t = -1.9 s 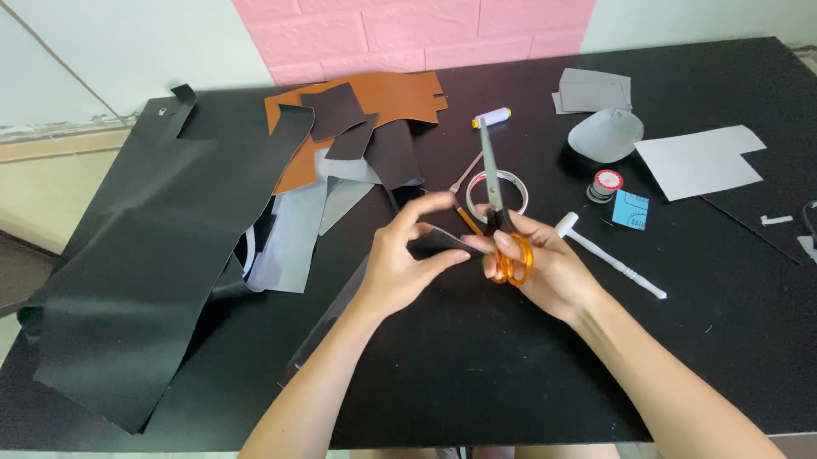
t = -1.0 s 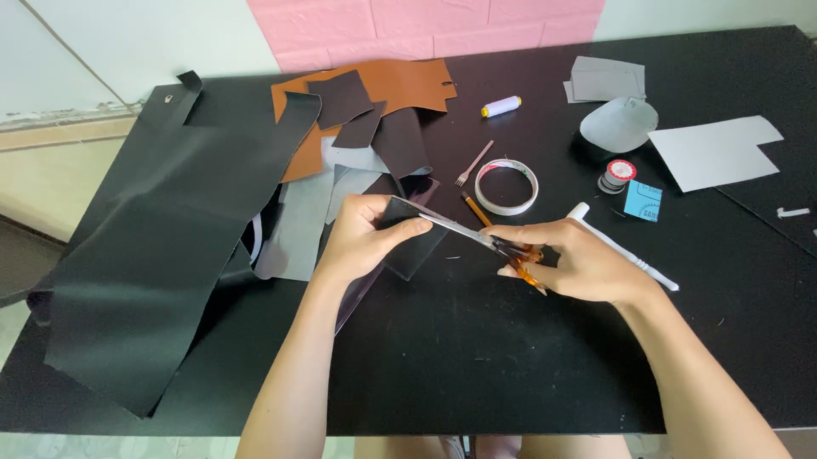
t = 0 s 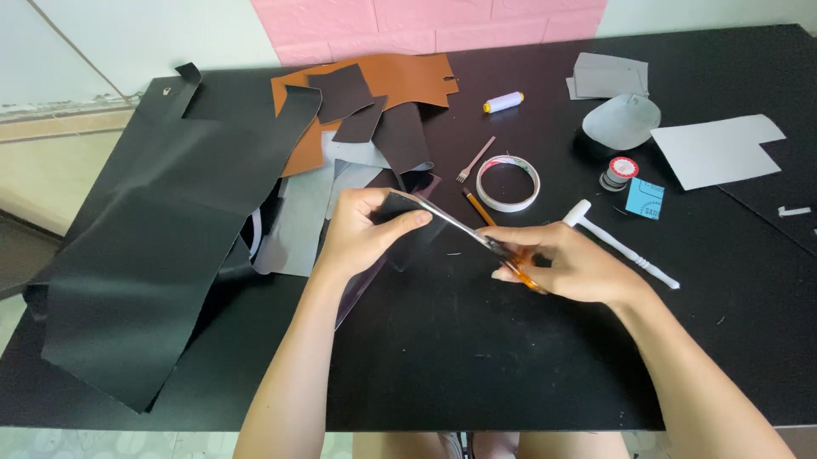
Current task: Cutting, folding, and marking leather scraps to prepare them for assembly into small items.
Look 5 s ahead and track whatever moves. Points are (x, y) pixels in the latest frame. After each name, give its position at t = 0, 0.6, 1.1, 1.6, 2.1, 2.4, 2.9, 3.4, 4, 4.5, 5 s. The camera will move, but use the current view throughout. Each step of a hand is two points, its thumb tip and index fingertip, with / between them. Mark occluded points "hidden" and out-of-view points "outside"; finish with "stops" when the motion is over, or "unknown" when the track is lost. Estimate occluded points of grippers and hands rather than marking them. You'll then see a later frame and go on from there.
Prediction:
small folded black leather piece: (408, 233) (403, 232) (401, 232) (400, 232) (400, 233) (400, 233) (400, 233) (402, 236) (407, 240) (420, 254) (421, 253)
left hand: (426, 215)/(428, 204) (426, 211)/(424, 207) (424, 211)/(419, 209) (422, 213)/(418, 211) (425, 214)/(421, 211) (424, 216)/(421, 211) (420, 216)/(417, 214) (426, 218)/(423, 216) (430, 218)/(428, 217) (440, 223)/(440, 238) (431, 211)/(449, 219)
right hand: (508, 275)/(481, 233) (492, 280)/(465, 243) (490, 278)/(468, 239) (489, 277)/(467, 238) (487, 283)/(462, 248) (487, 281)/(465, 240) (491, 273)/(470, 233) (490, 281)/(467, 239) (491, 279)/(468, 238) (489, 278)/(466, 233) (486, 271)/(469, 228)

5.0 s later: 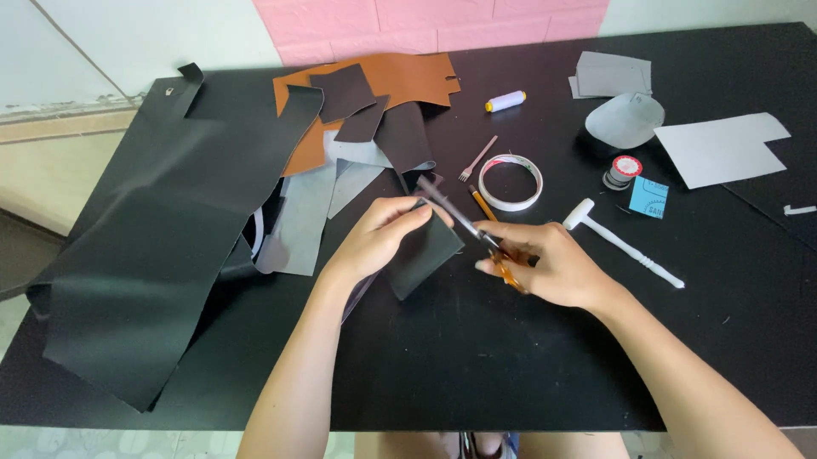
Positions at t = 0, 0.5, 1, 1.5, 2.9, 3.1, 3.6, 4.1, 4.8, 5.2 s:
orange-handled scissors: (480, 236) (508, 203) (530, 191) (495, 221) (480, 246) stops
small folded black leather piece: (423, 252) (487, 258) (513, 245) (463, 232) (415, 238) (414, 238) (413, 239) (410, 239) (418, 250) (420, 253)
left hand: (433, 210)/(451, 218) (472, 213)/(488, 224) (461, 236)/(490, 185) (468, 223)/(467, 216) (431, 203)/(428, 226) (430, 204)/(427, 227) (426, 205)/(426, 225) (417, 194)/(426, 210) (433, 208)/(441, 226) (432, 211)/(441, 225)
right hand: (488, 270)/(471, 228) (481, 241)/(483, 197) (510, 214)/(504, 191) (487, 243)/(476, 225) (478, 283)/(466, 236) (475, 285)/(464, 239) (471, 287)/(464, 241) (470, 285)/(462, 241) (471, 273)/(462, 233) (495, 268)/(475, 233)

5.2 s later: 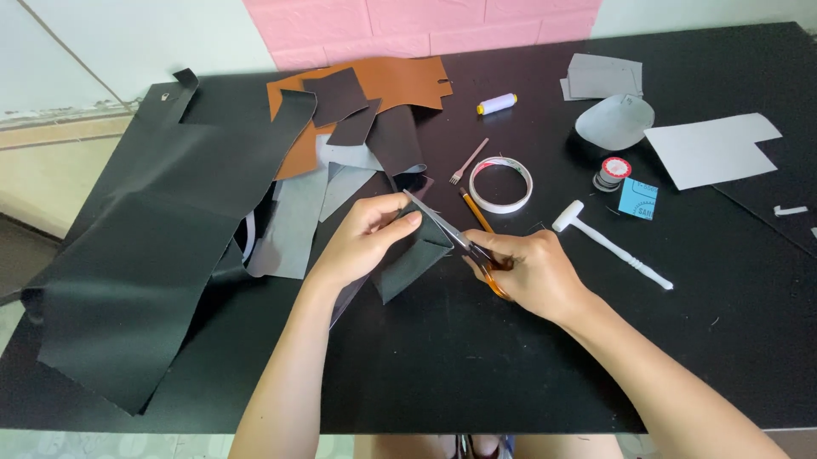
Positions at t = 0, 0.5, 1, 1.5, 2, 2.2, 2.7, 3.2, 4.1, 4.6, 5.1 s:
orange-handled scissors: (466, 246) (505, 202) (512, 205) (515, 207) (515, 206) (514, 207) (509, 208) (471, 246) (466, 254) stops
small folded black leather piece: (410, 255) (471, 236) (455, 234) (441, 265) (442, 257) (441, 255) (436, 248) (403, 247) (396, 252) (394, 253) (399, 258)
left hand: (421, 213)/(430, 227) (455, 237)/(470, 231) (474, 243)/(463, 184) (465, 243)/(463, 203) (450, 220)/(460, 196) (447, 217)/(456, 201) (438, 216)/(442, 203) (408, 207)/(408, 192) (405, 211)/(409, 200) (401, 210)/(407, 200) (407, 221)/(413, 209)
right hand: (486, 270)/(466, 235) (479, 236)/(479, 191) (488, 247)/(484, 192) (481, 247)/(485, 196) (479, 243)/(485, 195) (479, 244)/(483, 198) (477, 243)/(481, 195) (490, 278)/(461, 236) (483, 287)/(449, 245) (485, 274)/(454, 236) (487, 276)/(457, 238)

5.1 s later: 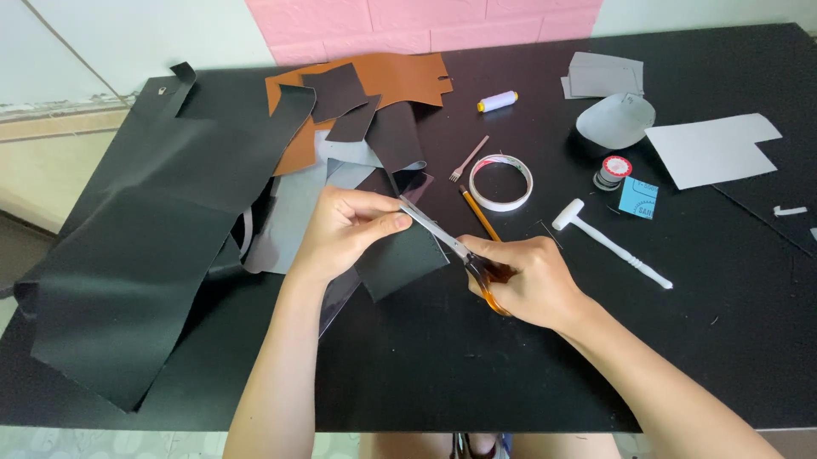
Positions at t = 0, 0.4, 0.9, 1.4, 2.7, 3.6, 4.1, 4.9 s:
orange-handled scissors: (462, 252) (462, 255) (462, 257) (461, 260) (461, 260) (460, 262) (461, 263) (475, 240)
left hand: (407, 218)/(413, 206) (407, 220)/(412, 209) (407, 222)/(410, 209) (410, 223)/(413, 210) (406, 225)/(409, 215) (411, 232)/(414, 221) stops
right hand: (486, 274)/(456, 236) (489, 276)/(457, 239) (482, 279)/(449, 235) (474, 285)/(442, 242) (488, 280)/(451, 240) (487, 280)/(453, 249) (490, 282)/(460, 251) (469, 275)/(451, 251)

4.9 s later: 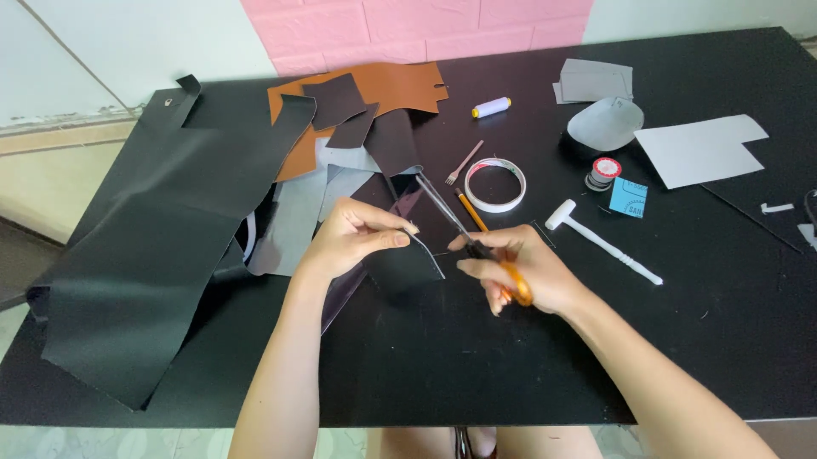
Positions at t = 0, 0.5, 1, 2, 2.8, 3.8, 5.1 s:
orange-handled scissors: (470, 241) (482, 237) (512, 219) (510, 228) stops
small folded black leather piece: (402, 264) (386, 269) (386, 281) (342, 239) (338, 238) (370, 247) (429, 238)
left hand: (409, 237)/(415, 222) (428, 236)/(423, 251) (425, 250)/(432, 254) (326, 171)/(399, 193) (317, 170)/(390, 189) (344, 187)/(378, 232) (426, 212)/(422, 197)
right hand: (464, 275)/(446, 251) (468, 250)/(471, 240) (520, 246)/(519, 209) (374, 264)/(416, 219) (490, 385)/(489, 310) (563, 228)/(552, 237) (457, 222)/(443, 247)

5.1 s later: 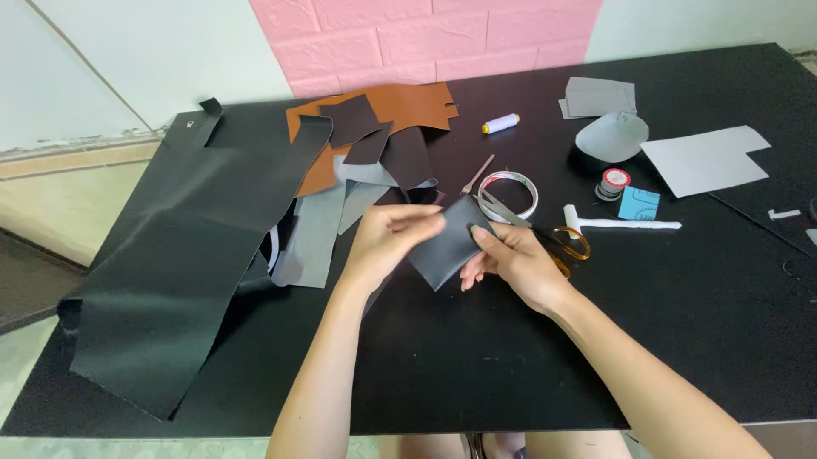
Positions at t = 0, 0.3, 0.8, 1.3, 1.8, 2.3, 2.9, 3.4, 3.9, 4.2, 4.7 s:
small folded black leather piece: (448, 245) (451, 248) (449, 244) (442, 222) (456, 235) (462, 233) (443, 243) (450, 227) (443, 244) (451, 234) (445, 235)
blue sandpaper square: (640, 204) (640, 204) (640, 204) (640, 204) (630, 201) (502, 190) (462, 206) (464, 207) (466, 209) (481, 203) (463, 216)
left hand: (447, 219)/(441, 206) (447, 237)/(446, 215) (451, 230)/(453, 220) (448, 219)/(442, 219) (461, 233)/(454, 214) (470, 230)/(473, 231) (452, 227)/(459, 230) (458, 220)/(462, 224) (452, 226)/(457, 233) (458, 227)/(461, 221) (448, 227)/(455, 221)
right hand: (475, 229)/(461, 254) (463, 245)/(455, 244) (454, 264)/(452, 264) (570, 194)/(575, 189) (627, 214)/(632, 224) (522, 218)/(505, 198) (467, 237)/(447, 225) (499, 217)/(479, 201) (481, 239)/(455, 225) (495, 222)/(471, 210) (480, 221)/(467, 201)

